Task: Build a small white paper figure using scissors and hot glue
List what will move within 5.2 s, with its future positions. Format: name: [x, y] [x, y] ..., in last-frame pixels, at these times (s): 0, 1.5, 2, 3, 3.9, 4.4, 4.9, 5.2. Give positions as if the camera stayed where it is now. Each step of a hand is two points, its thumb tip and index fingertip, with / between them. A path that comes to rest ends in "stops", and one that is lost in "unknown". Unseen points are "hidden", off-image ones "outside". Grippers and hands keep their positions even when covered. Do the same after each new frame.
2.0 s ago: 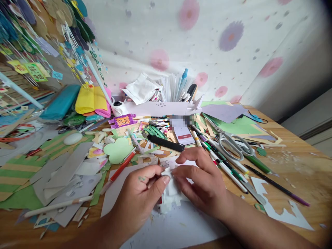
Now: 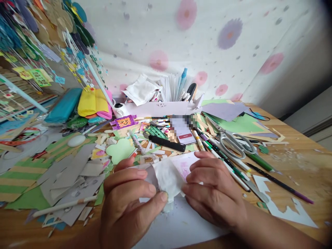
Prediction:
left hand: [157, 186]/[164, 201] [169, 180]/[169, 185] [169, 176]/[166, 176] [165, 173]/[164, 181] [160, 174]/[166, 176] [153, 167]/[155, 166] [161, 170]/[164, 171] [169, 174]/[166, 169]
right hand: [188, 191]/[183, 192] [174, 176]/[178, 181] [177, 175]/[180, 177] [181, 178]/[173, 183] [179, 174]/[177, 177] [180, 168]/[178, 168] [176, 175]/[177, 165] [181, 174]/[183, 175]

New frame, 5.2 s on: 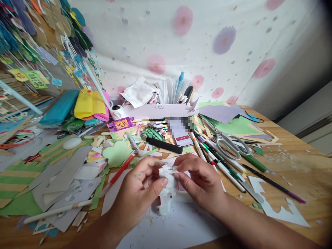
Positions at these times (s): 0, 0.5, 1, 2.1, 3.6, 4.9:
small white folded paper figure: [168, 178] [167, 178] [166, 183] [170, 186] [133, 150] [145, 166]
white hot glue gun with red trigger: [164, 203] [164, 203] [164, 203] [164, 203] [184, 172] [186, 187]
left hand: [166, 176]/[163, 171] [163, 171]/[158, 184] [164, 172]/[160, 181] [166, 172]/[161, 183] [135, 149]/[133, 150] [147, 166]/[136, 178]
right hand: [178, 175]/[179, 177] [177, 176]/[173, 176] [174, 178]/[174, 178] [174, 170]/[177, 169] [194, 182]/[181, 168] [183, 197]/[181, 194]

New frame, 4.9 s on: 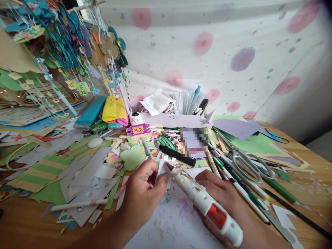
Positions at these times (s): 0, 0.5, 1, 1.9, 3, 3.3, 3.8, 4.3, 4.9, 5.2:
small white folded paper figure: [163, 173] [164, 173] [163, 169] [188, 189] [188, 199] [187, 192] [183, 189] [184, 194] [184, 200] [183, 194]
white hot glue gun with red trigger: [203, 202] [204, 203] [207, 200] [224, 165] [215, 165] [219, 164] [210, 175] [210, 171] [210, 167] [211, 168]
left hand: [164, 173]/[155, 184] [166, 173]/[157, 185] [162, 172]/[154, 183] [183, 191]/[176, 200] [185, 201]/[177, 204] [185, 193]/[176, 200] [183, 185]/[178, 189] [167, 165]/[166, 167] [182, 178]/[175, 191] [184, 179]/[169, 192]
right hand: [201, 212]/[199, 208] [200, 206]/[201, 209] [201, 198]/[199, 204] [199, 184]/[206, 175] [193, 187]/[199, 184] [197, 182]/[200, 176] [190, 187]/[195, 181] unknown

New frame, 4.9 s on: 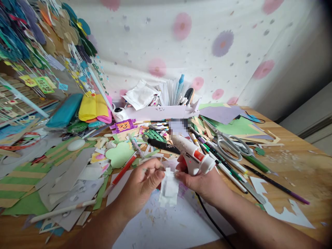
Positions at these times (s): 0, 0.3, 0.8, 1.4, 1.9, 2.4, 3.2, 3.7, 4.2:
small white folded paper figure: [169, 187] [166, 183] [178, 172] [180, 169] [183, 166] [186, 163] [170, 172] [171, 177] [171, 177]
white hot glue gun with red trigger: [193, 154] [193, 154] [202, 149] [206, 146] [209, 144] [211, 141] [193, 155] [190, 159] [192, 155]
left hand: [165, 168]/[160, 181] [168, 169]/[155, 183] [151, 154]/[150, 168] [161, 166]/[161, 168] [161, 165]/[160, 163] [156, 161]/[153, 176] [167, 169]/[168, 172] [165, 169]/[166, 171] [152, 157]/[152, 165]
right hand: [176, 176]/[180, 167] [174, 177]/[180, 170] [182, 168]/[189, 158] [184, 163]/[191, 157] [187, 160]/[193, 153] [191, 158]/[196, 149] [177, 177]/[182, 166] [179, 180]/[181, 171] [180, 180]/[183, 168]

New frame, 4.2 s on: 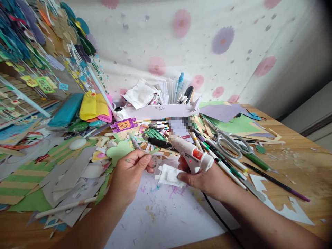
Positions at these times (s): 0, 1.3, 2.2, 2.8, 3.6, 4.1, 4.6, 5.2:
small white folded paper figure: [171, 175] [166, 181] [173, 171] [174, 169] [165, 179] [165, 167] [168, 171] [177, 181]
white hot glue gun with red trigger: [191, 153] [183, 159] [196, 151] [197, 149] [195, 166] [207, 158] [207, 151] [197, 152]
left hand: [152, 155]/[152, 163] [159, 157]/[159, 170] [155, 156]/[156, 156] [153, 156]/[156, 160] [169, 178]/[171, 180] [166, 171]/[165, 168] [169, 172]/[167, 175] [170, 179]/[179, 172]
right hand: [179, 177]/[182, 166] [175, 182]/[176, 171] [181, 174]/[184, 163] [183, 171]/[187, 162] [179, 176]/[179, 172] [183, 171]/[183, 164] [184, 171]/[188, 164] [182, 177]/[184, 166]

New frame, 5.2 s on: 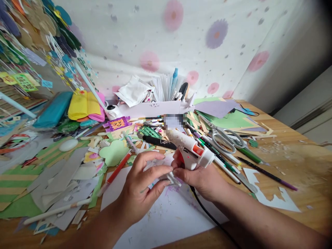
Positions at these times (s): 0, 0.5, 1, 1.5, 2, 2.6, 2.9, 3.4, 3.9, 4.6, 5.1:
small white folded paper figure: [170, 179] [170, 191] [170, 187] [165, 176] [165, 175] [167, 184] [165, 181] [170, 175] [151, 161] stops
white hot glue gun with red trigger: [190, 149] [183, 150] [184, 149] [186, 149] [186, 148] [185, 150] [179, 153] [188, 149] [186, 167] [179, 170] [181, 168]
left hand: [164, 177]/[172, 170] [166, 182]/[175, 182] [168, 184]/[173, 182] [160, 172]/[165, 177] [159, 171]/[165, 173] [164, 175]/[168, 170] [158, 170]/[163, 172] [160, 173]/[163, 167] [144, 161]/[142, 157] [145, 165]/[146, 156] [145, 164]/[145, 155]
right hand: [175, 175]/[178, 164] [173, 179]/[173, 163] [174, 177]/[174, 162] [169, 172]/[175, 164] [170, 169]/[174, 161] [172, 174]/[174, 162] [165, 181]/[171, 166] [168, 174]/[176, 161] [175, 182]/[175, 180] [176, 183]/[181, 188] [179, 178]/[187, 183]

